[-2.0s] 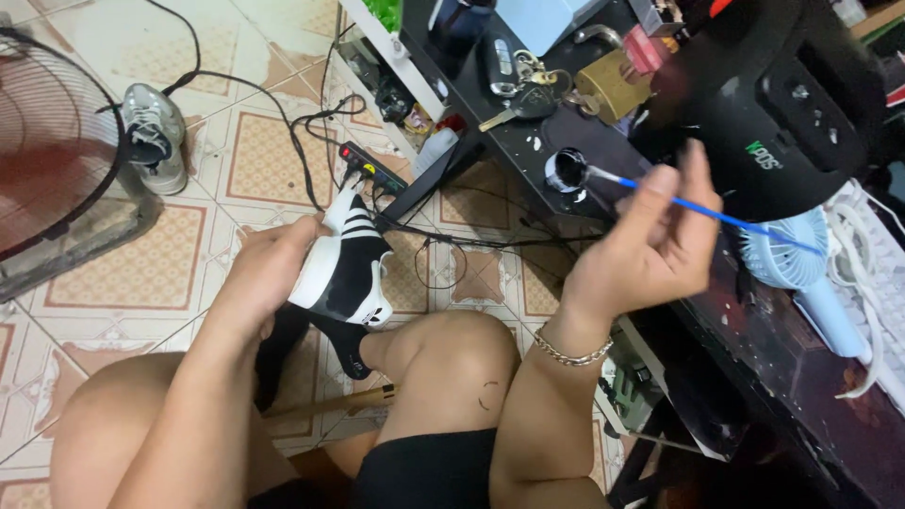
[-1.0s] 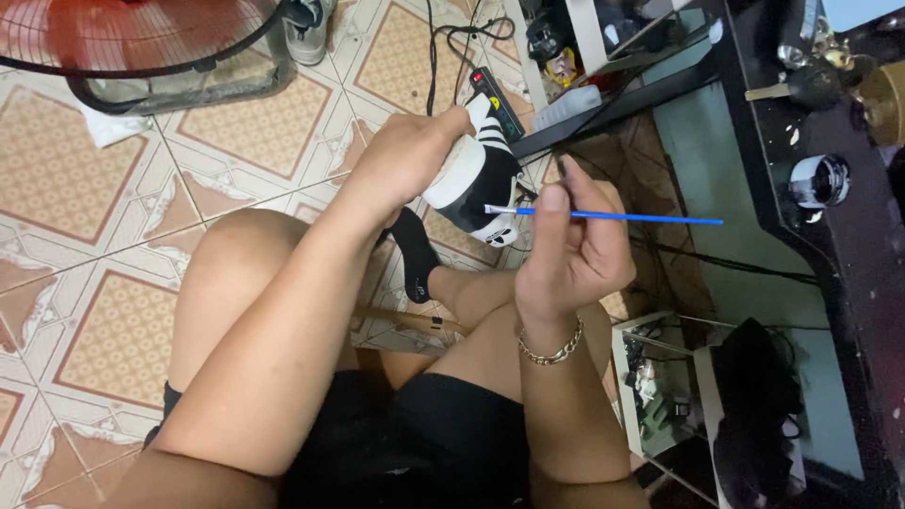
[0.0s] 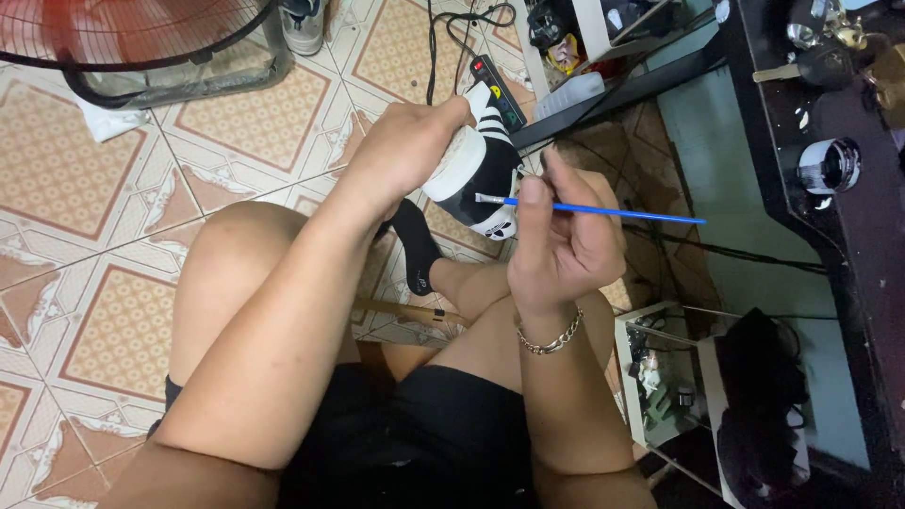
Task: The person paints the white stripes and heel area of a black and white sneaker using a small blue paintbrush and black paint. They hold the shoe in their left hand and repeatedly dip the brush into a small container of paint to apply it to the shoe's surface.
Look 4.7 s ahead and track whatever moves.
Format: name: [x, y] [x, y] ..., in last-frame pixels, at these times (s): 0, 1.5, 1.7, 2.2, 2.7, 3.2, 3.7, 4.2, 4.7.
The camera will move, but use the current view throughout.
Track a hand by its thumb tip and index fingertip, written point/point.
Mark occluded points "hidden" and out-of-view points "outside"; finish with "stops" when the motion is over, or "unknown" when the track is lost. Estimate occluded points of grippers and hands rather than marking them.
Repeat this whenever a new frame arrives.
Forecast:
small blue paintbrush: [587, 209] [698, 267] outside outside [780, 269] [610, 202] [604, 203] [610, 198] [617, 205]
left hand: [461, 105]/[461, 147] [464, 114]/[460, 154] [472, 117]/[465, 151] [467, 130]/[471, 160] [472, 119]/[475, 148] [467, 109]/[476, 143] stops
right hand: [535, 180]/[553, 154] [674, 223]/[708, 193] outside outside [764, 225]/[785, 200] [565, 175]/[579, 148] [555, 175]/[569, 152] [560, 170]/[578, 144] [572, 171]/[590, 145]

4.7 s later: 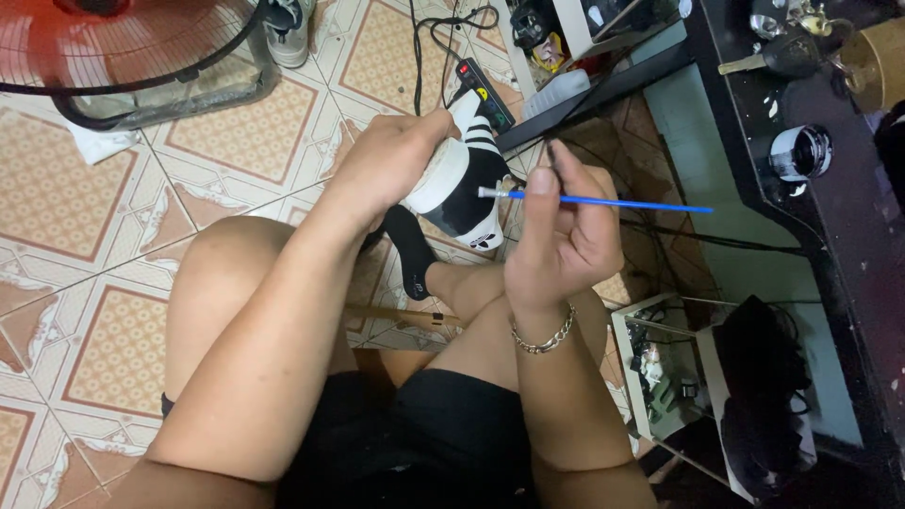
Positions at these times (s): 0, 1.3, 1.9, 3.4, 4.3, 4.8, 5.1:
black and white striped sneaker: [461, 178] [412, 62] [439, 80] [456, 112] [454, 134] [472, 184] [489, 181]
small blue paintbrush: [591, 201] [670, 227] [570, 173] [548, 164] outside outside outside
left hand: [442, 118]/[452, 149] [371, 77]/[429, 61] [396, 98]/[470, 105] [465, 169]/[461, 135] [424, 124]/[410, 33] [432, 179]/[440, 106] [464, 185]/[450, 98]
right hand: [544, 170]/[560, 143] [652, 192]/[682, 172] [575, 146]/[583, 111] [599, 149]/[535, 103] outside outside outside

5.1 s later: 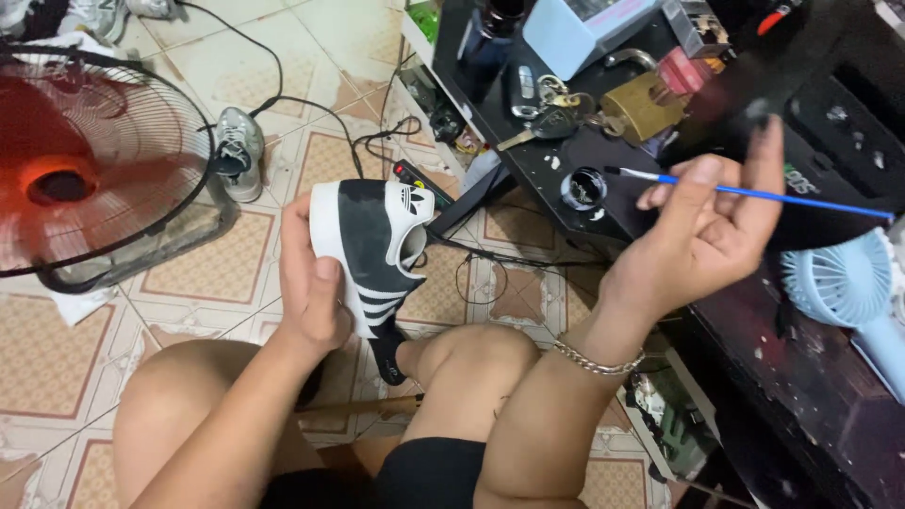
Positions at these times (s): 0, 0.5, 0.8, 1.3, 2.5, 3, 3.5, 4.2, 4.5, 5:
black and white striped sneaker: [368, 250] [417, 218] [400, 222] [378, 230] [352, 265] [348, 267] [349, 269] [350, 272] [353, 264] [388, 267]
small blue paintbrush: [747, 192] [706, 168] [712, 167] [730, 177] [523, 302] [503, 293] [509, 291] [509, 296] [553, 309] [710, 218]
left hand: [328, 262]/[331, 197] [379, 229]/[375, 156] [352, 221]/[376, 169] [333, 229]/[352, 180] [339, 289]/[359, 206] [335, 292]/[353, 210] [333, 294]/[353, 209] [335, 298]/[355, 213] [333, 287]/[358, 210] [347, 250]/[387, 212]
right hand: [708, 157]/[763, 132] [651, 149]/[688, 116] [655, 145]/[690, 118] [683, 150]/[716, 127] [499, 285]/[538, 267] [474, 279]/[504, 266] [477, 270]/[502, 268] [471, 273]/[498, 269] [531, 288]/[563, 271] [663, 184]/[714, 164]

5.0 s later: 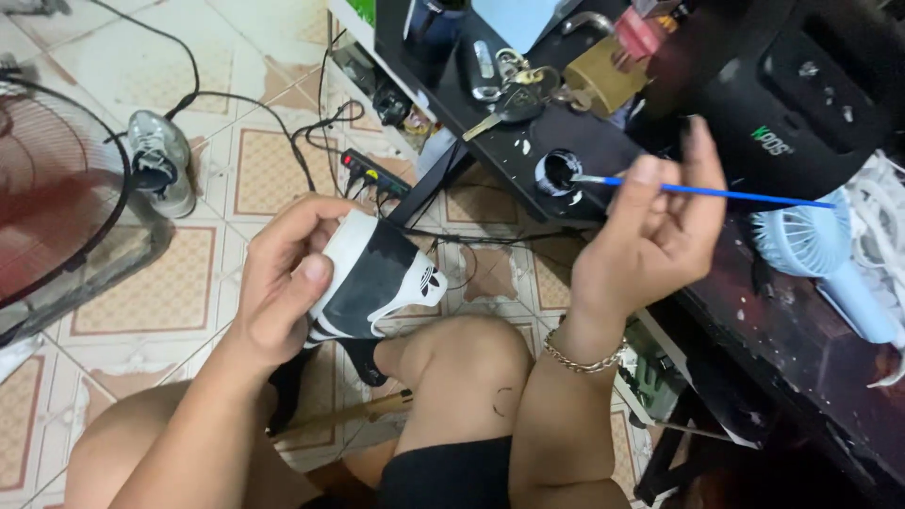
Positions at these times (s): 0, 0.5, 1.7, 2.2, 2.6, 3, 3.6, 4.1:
black and white striped sneaker: [371, 277] [376, 279] [372, 283] [373, 283] [372, 284] [374, 284] [359, 288] [354, 290]
small blue paintbrush: [696, 191] [703, 187] [540, 278] [536, 282] [534, 282] [643, 288] [706, 188] [698, 186]
left hand: [324, 265]/[361, 216] [343, 269]/[368, 219] [359, 292]/[370, 222] [359, 296]/[370, 222] [357, 296]/[369, 225] [355, 280]/[371, 222] [343, 234]/[365, 221] [342, 235]/[362, 221]
right hand: [648, 161]/[696, 135] [659, 153]/[698, 134] [507, 262]/[526, 243] [493, 268]/[513, 249] [491, 268]/[512, 248] [624, 259]/[659, 236] [652, 155]/[680, 136] [645, 155]/[672, 138]

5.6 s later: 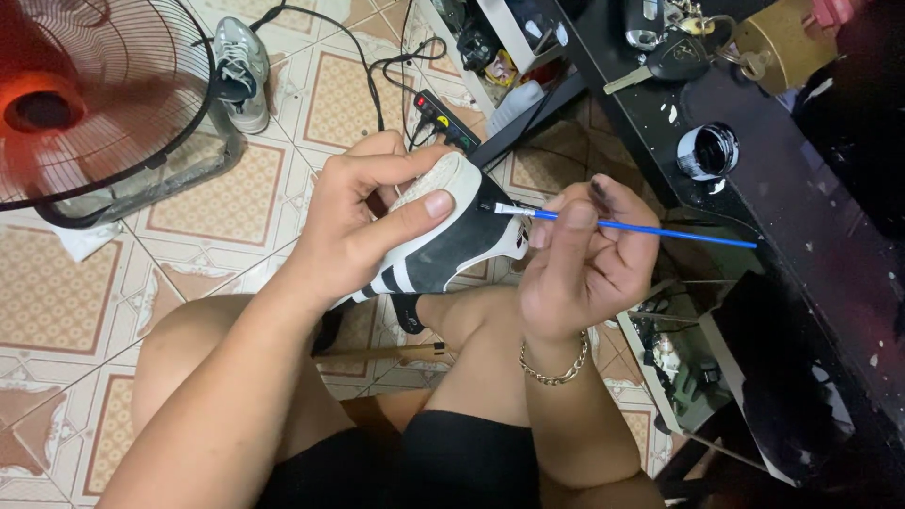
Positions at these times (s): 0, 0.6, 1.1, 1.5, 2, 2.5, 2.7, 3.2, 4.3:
small blue paintbrush: [619, 226] [620, 234] [620, 237] [622, 241] [743, 291] [839, 174] [833, 169] [834, 163] [864, 186]
right hand: [581, 207]/[599, 188] [579, 212]/[600, 196] [576, 214]/[596, 199] [574, 219]/[595, 204] [730, 261]/[762, 238] [785, 132]/[823, 113] [776, 130]/[816, 107] [777, 127]/[812, 102] [837, 142]/[874, 122]

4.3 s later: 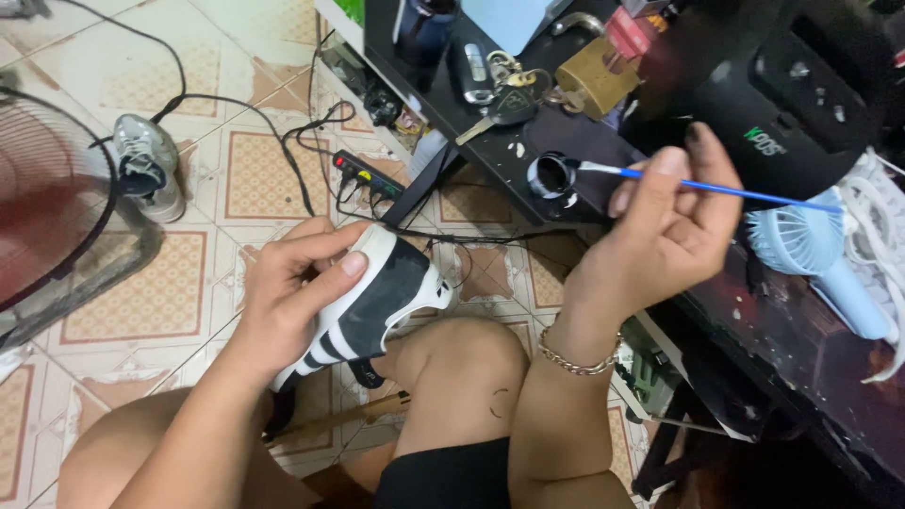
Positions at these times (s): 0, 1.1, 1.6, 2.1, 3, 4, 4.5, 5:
small blue paintbrush: [704, 187] [528, 260] [523, 253] [526, 265] [553, 273] [679, 192] [683, 182] [702, 201]
right hand: [673, 154]/[699, 132] [492, 248]/[502, 230] [484, 244]/[496, 222] [481, 253]/[494, 238] [498, 251]/[511, 235] [629, 161]/[656, 139] [630, 151]/[655, 131] [669, 163]/[690, 145]

